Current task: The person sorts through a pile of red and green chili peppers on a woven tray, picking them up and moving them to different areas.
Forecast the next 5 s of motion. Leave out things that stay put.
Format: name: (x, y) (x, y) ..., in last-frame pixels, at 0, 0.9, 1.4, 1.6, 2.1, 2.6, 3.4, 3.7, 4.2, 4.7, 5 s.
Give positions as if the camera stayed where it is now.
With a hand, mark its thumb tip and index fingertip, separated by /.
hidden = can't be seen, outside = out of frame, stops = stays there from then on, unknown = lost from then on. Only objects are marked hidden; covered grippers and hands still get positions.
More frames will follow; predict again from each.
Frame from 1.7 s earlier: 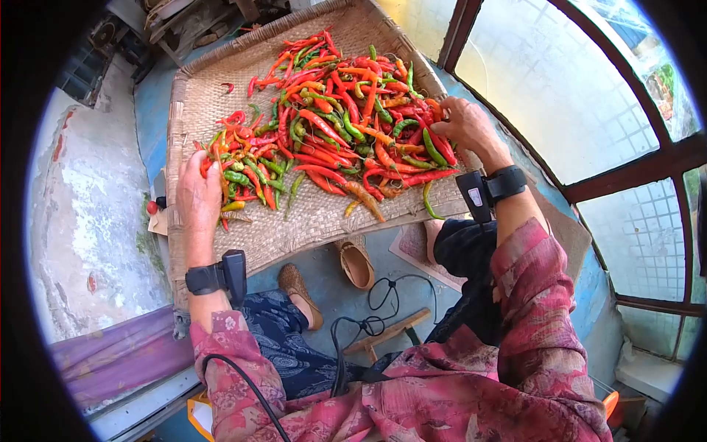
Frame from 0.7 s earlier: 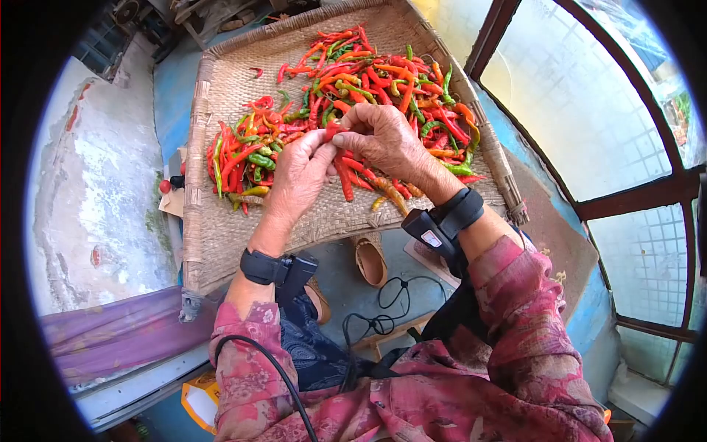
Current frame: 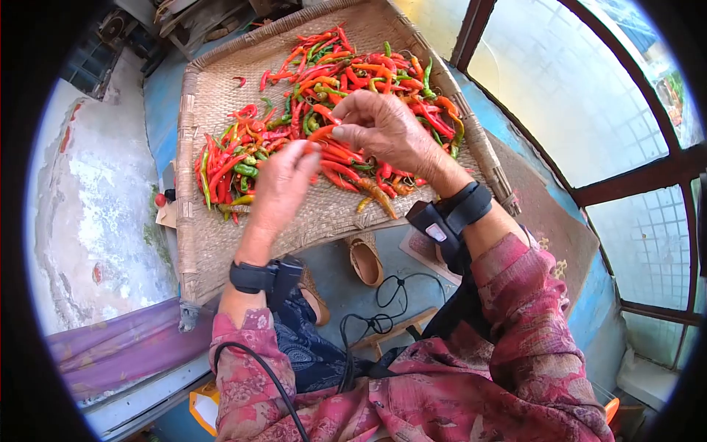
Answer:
plump red chili: hidden (325, 124) (217, 156) hidden hidden hidden hidden hidden hidden hidden hidden
straight deep red chili: hidden hidden (389, 158) (395, 149) (350, 129) (327, 165) (239, 142) (257, 186) (257, 186) hidden hidden
olive green chili: hidden hidden hidden hidden hidden hidden (364, 100) (350, 106) (254, 147) hidden hidden
slim green chili: hidden hidden hidden hidden hidden hidden hidden hidden hidden (323, 98) (305, 172)
left hand: (313, 154)/(310, 150) (334, 166)/(336, 157) (223, 162)/(214, 155) (263, 158)/(256, 147) (357, 153)/(349, 142) (274, 142)/(284, 139) (249, 163)/(238, 155) (314, 160)/(302, 133) (253, 165)/(246, 164) (267, 161)/(264, 148) (299, 145)/(302, 146)
right hand: (343, 127)/(348, 121) (329, 147)/(343, 146) (388, 129)/(411, 135) (388, 120)/(403, 122) (347, 112)/(353, 111) (358, 148)/(364, 128) (376, 94)/(387, 98) (344, 113)/(358, 116) (374, 110)/(368, 96) (343, 113)/(350, 110) (318, 159)/(311, 153)

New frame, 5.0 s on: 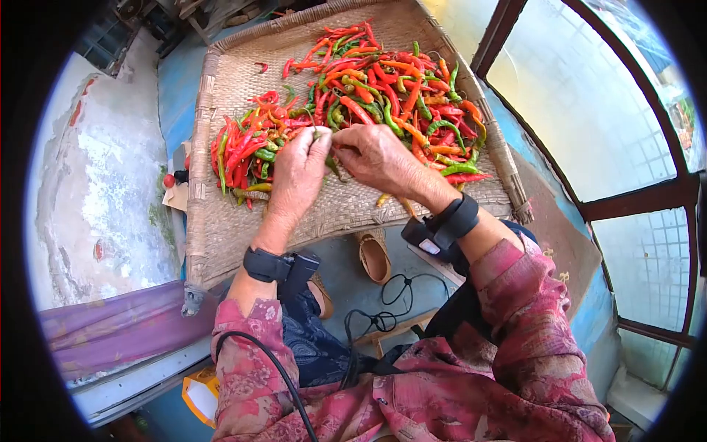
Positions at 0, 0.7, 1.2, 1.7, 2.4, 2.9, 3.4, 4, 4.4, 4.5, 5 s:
slim green chili: (330, 161) (289, 179) (260, 193) (260, 193) (260, 193) (260, 193) (260, 193) hidden hidden hidden hidden
bright green chili: hidden (384, 85) (375, 81) (311, 134) (272, 158) (246, 176) hidden hidden hidden hidden hidden
small orange chili: hidden (410, 137) (340, 131) hidden hidden hidden hidden hidden hidden hidden hidden
tapered red chili: hidden hidden hidden hidden hidden (366, 176) (248, 145) hidden hidden hidden hidden
curved orange chili: hidden hidden hidden hidden hidden hidden hidden (427, 92) (362, 116) (340, 112) hidden
thick orange chili: hidden hidden hidden hidden hidden hidden hidden (455, 63) (353, 94) (382, 80) (386, 75)
large red chili: hidden hidden hidden hidden hidden hidden hidden (452, 95) (386, 104) (391, 107) (396, 101)
yellow-green chili: hidden hidden hidden hidden hidden hidden hidden hidden (397, 101) (400, 99) (415, 88)
left hand: (328, 134)/(328, 135) (319, 151)/(314, 139) (343, 146)/(341, 139) (310, 148)/(305, 151) (239, 153)/(226, 160) (357, 153)/(362, 156) (248, 153)/(239, 140) (335, 152)/(330, 140) (342, 111)/(351, 112) (317, 109)/(324, 109) (275, 143)/(253, 119)
right hand: (345, 149)/(338, 143) (393, 105)/(404, 104) (373, 103)/(367, 115) (326, 154)/(338, 154) (451, 124)/(449, 121) (373, 165)/(368, 146) (455, 180)/(457, 150) (442, 101)/(444, 93) (377, 123)/(386, 112) (386, 122)/(398, 112) (384, 108)/(382, 111)

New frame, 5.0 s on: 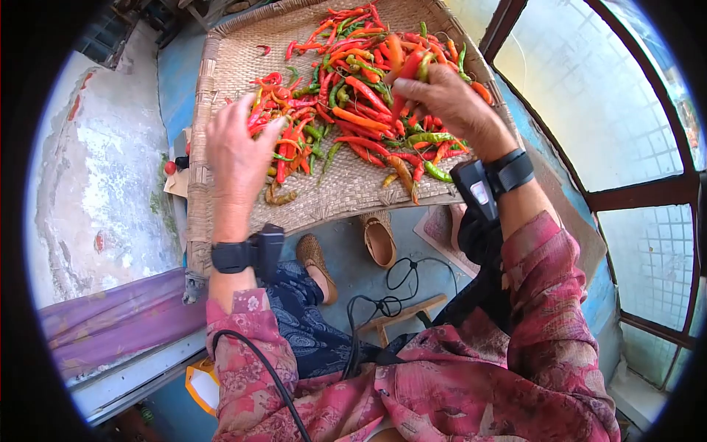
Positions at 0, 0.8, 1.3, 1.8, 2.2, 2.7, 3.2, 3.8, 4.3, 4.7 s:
thick orange chili: (394, 52) (220, 114) (237, 126) (237, 126) hidden hidden hidden hidden hidden hidden
large red chili: (405, 77) (419, 62) (324, 104) (221, 145) hidden hidden hidden hidden hidden hidden
yellow-green chili: (424, 66) (443, 57) (368, 101) (376, 76) (304, 126) hidden hidden hidden hidden hidden
wrinkled light green chili: (437, 172) (437, 172) (437, 172) (437, 172) (437, 172) (437, 172) (356, 106) hidden hidden hidden
long curved green chili: hidden hidden hidden hidden hidden hidden hidden (445, 174) (367, 110) (334, 124)
left hand: (278, 122)/(255, 98) (232, 119)/(219, 116) (332, 127)/(327, 102) (292, 121)/(283, 110) (286, 109)/(289, 115) (253, 124)/(243, 113) (358, 116)/(365, 127) (255, 128)/(243, 129) (350, 134)/(349, 123) (241, 138)/(232, 122)
right hand: (393, 86)/(389, 89) (407, 59)/(405, 76) (332, 118)/(331, 120) (373, 96)/(369, 87) (386, 123)/(388, 104) (442, 139)/(445, 132) (395, 152)/(396, 143) (478, 147)/(474, 144) (397, 153)/(402, 139) (413, 180)/(426, 157)

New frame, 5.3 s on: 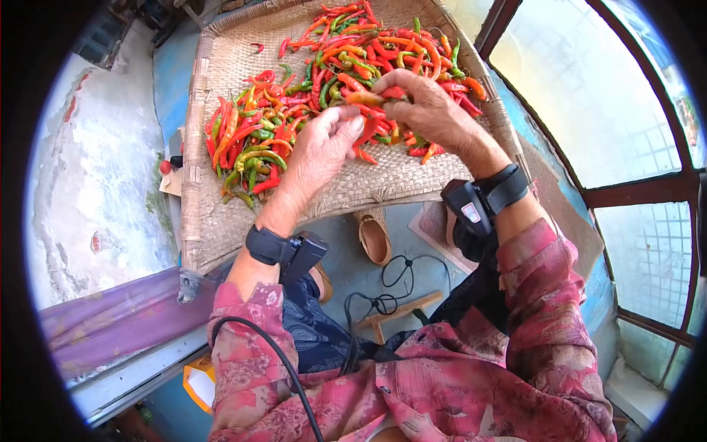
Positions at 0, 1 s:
left hand: (358, 118)/(359, 122) (304, 135)/(295, 107)
right hand: (386, 109)/(379, 96) (342, 106)/(355, 125)

